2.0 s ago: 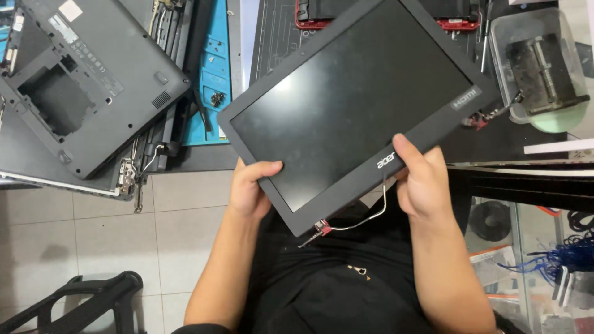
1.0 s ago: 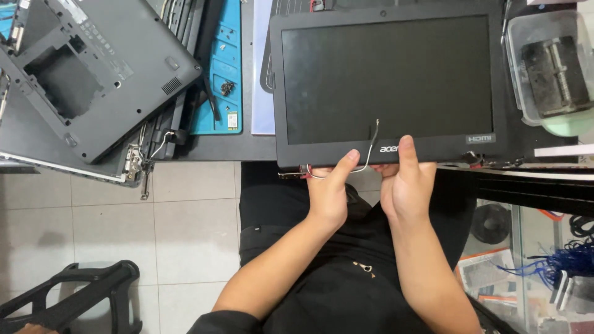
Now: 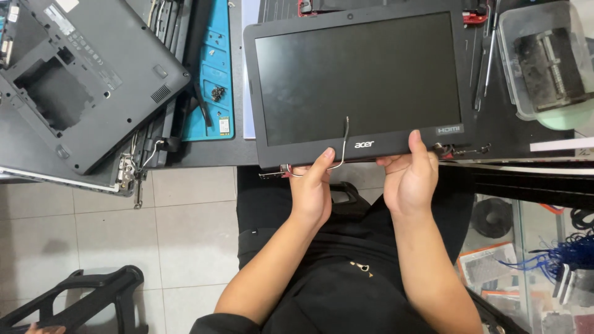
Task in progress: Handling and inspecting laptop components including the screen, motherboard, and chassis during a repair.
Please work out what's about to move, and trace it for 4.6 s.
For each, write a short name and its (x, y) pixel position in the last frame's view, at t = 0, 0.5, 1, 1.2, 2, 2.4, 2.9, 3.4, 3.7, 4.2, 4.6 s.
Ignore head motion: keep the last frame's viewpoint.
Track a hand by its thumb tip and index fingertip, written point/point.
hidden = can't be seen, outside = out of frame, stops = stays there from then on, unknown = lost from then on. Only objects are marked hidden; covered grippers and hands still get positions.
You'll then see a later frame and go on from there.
left hand: (329, 153)/(327, 147) (325, 153)/(327, 147) (326, 160)/(329, 153) (325, 160)/(328, 155) (315, 175)/(329, 167) (336, 182)/(333, 169) (341, 190)/(342, 177) (343, 191)/(344, 188) (343, 191)/(343, 187) (337, 189)/(338, 180) (330, 185)/(337, 181)
right hand: (422, 131)/(399, 136) (410, 132)/(396, 136) (411, 133)/(394, 137) (392, 140)/(384, 141) (387, 139)/(384, 136) (388, 139)/(384, 135) (386, 140)/(380, 138) stops

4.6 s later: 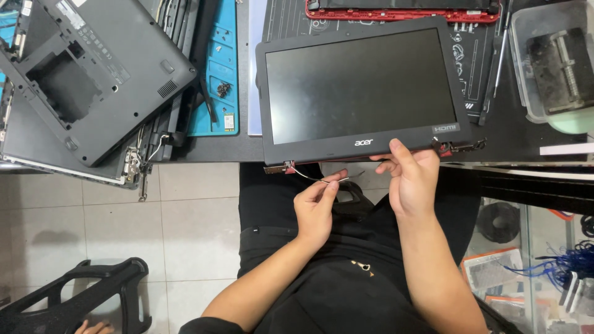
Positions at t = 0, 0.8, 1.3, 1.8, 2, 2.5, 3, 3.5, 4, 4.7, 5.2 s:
Acer laptop screen assembly: (361, 90) (360, 91) (361, 91) (360, 93) (360, 94) (358, 95) (345, 129) (358, 142) (375, 166) (376, 168) (373, 160)
left hand: (336, 183)/(343, 180) (335, 183)/(336, 174) (335, 186)/(334, 176) (323, 183)/(329, 166) (332, 196)/(338, 186) (376, 213)/(379, 190) (345, 179)/(355, 181) (339, 206)/(337, 209) (353, 223)/(351, 223) (363, 226)/(362, 222) (350, 220)/(349, 211)
right hand: (394, 141)/(388, 140) (395, 142)/(389, 140) (396, 142)/(390, 140) (421, 136)/(398, 135) (421, 138)/(399, 136) (407, 143)/(397, 142) (393, 185)/(382, 179) (418, 297)/(415, 268) (417, 120)/(416, 113) (418, 126)/(415, 117) (472, 149)/(467, 136)

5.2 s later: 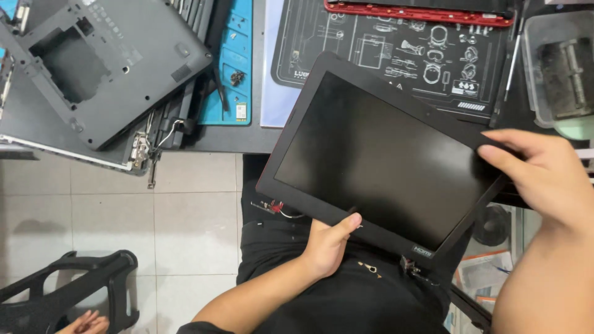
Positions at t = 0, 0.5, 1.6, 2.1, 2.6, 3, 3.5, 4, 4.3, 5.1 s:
Acer laptop screen assembly: (382, 160) (384, 166) (375, 160) (370, 160) (375, 130) (377, 122) (390, 103) (392, 98) (396, 92) (401, 105)
left hand: (358, 219)/(357, 210) (356, 220)/(355, 219) (344, 221)/(338, 206) (340, 216)/(337, 191) (358, 206)/(356, 176) (362, 191)/(361, 162) (367, 175)/(364, 150) (359, 157)/(365, 122) (357, 147)/(362, 113) (363, 149)/(364, 117)
right hand: (483, 151)/(477, 138) (500, 161)/(495, 151) (511, 185)/(488, 174) (490, 197)/(476, 179) (458, 212)/(444, 202) (432, 215)/(421, 222) (414, 219)/(403, 212) (474, 207)/(434, 193) (400, 240)/(418, 249) (410, 221)/(410, 228)

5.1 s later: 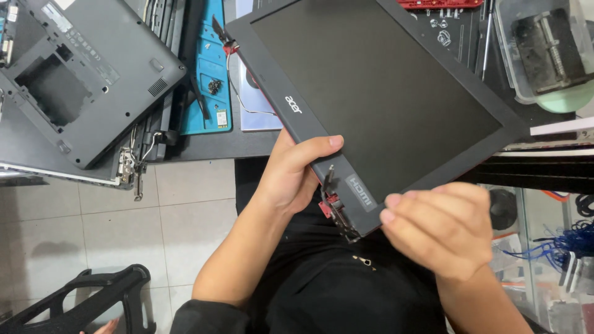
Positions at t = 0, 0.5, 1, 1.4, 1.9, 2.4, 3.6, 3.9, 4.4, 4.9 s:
Acer laptop screen assembly: (367, 93) (363, 93) (353, 108) (348, 117) (341, 119) (338, 123) (331, 158) (327, 181) (337, 148) (349, 159)
left hand: (336, 140)/(336, 109) (327, 137)/(330, 104) (300, 139)/(311, 106) (271, 142)/(284, 120) (268, 144)/(282, 123) (263, 147)/(278, 123) (243, 148)/(277, 126) (243, 162)/(285, 140) (215, 151)/(271, 125) (241, 161)/(263, 154)
right hand: (386, 207)/(384, 214) (398, 189)/(404, 192) (439, 166)/(445, 173) (459, 181)/(492, 177) (417, 204)/(432, 204) (407, 227)/(408, 229) (369, 213)/(354, 213) (439, 162)/(418, 156) (475, 172)/(444, 149) (485, 194)/(446, 190)

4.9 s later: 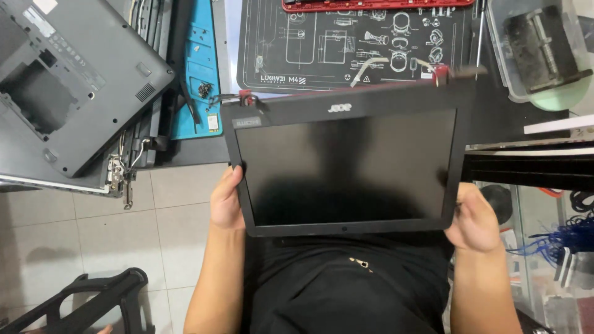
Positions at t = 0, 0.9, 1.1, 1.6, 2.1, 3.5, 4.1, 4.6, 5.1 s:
Acer laptop screen assembly: (345, 164) (354, 191) (354, 189) (352, 195) (356, 215) (349, 214) (370, 219) (383, 237) (379, 230)
left hand: (236, 167)/(258, 160) (252, 168)/(277, 167) (253, 168)/(279, 169) (255, 171)/(279, 171) (278, 175)/(287, 174) (272, 159)/(285, 158) (263, 143)/(290, 140) (311, 118)/(319, 108) (309, 122)/(319, 112)
right hand: (480, 198)/(442, 194) (455, 176)/(436, 179) (459, 169)/(438, 165) (458, 169)/(442, 163) (445, 178)/(438, 166) (434, 185)/(426, 172) (458, 194)/(441, 177) (483, 211)/(463, 194) (483, 208)/(465, 184)

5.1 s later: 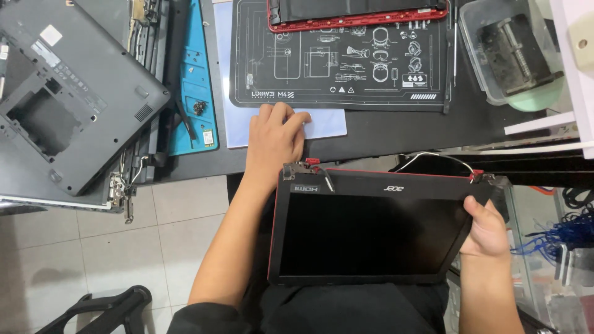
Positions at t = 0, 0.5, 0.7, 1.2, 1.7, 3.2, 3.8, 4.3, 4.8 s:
Acer laptop screen assembly: (374, 230) (371, 213) (367, 222) (373, 161) (385, 122) (391, 114) (389, 98) (381, 112) (379, 118)
left hand: (299, 128)/(307, 118) (303, 135)/(309, 115) (303, 130)/(308, 117) (302, 139)/(303, 117) (305, 135)/(303, 123) (303, 131)/(301, 129) stops
right hand: (471, 201)/(453, 180) (471, 195)/(448, 179) (463, 198)/(443, 182) (477, 173)/(449, 154) (483, 159)/(456, 132) (483, 155)/(454, 130) (486, 131)/(455, 109) (475, 128)/(451, 111) (471, 129)/(445, 116)

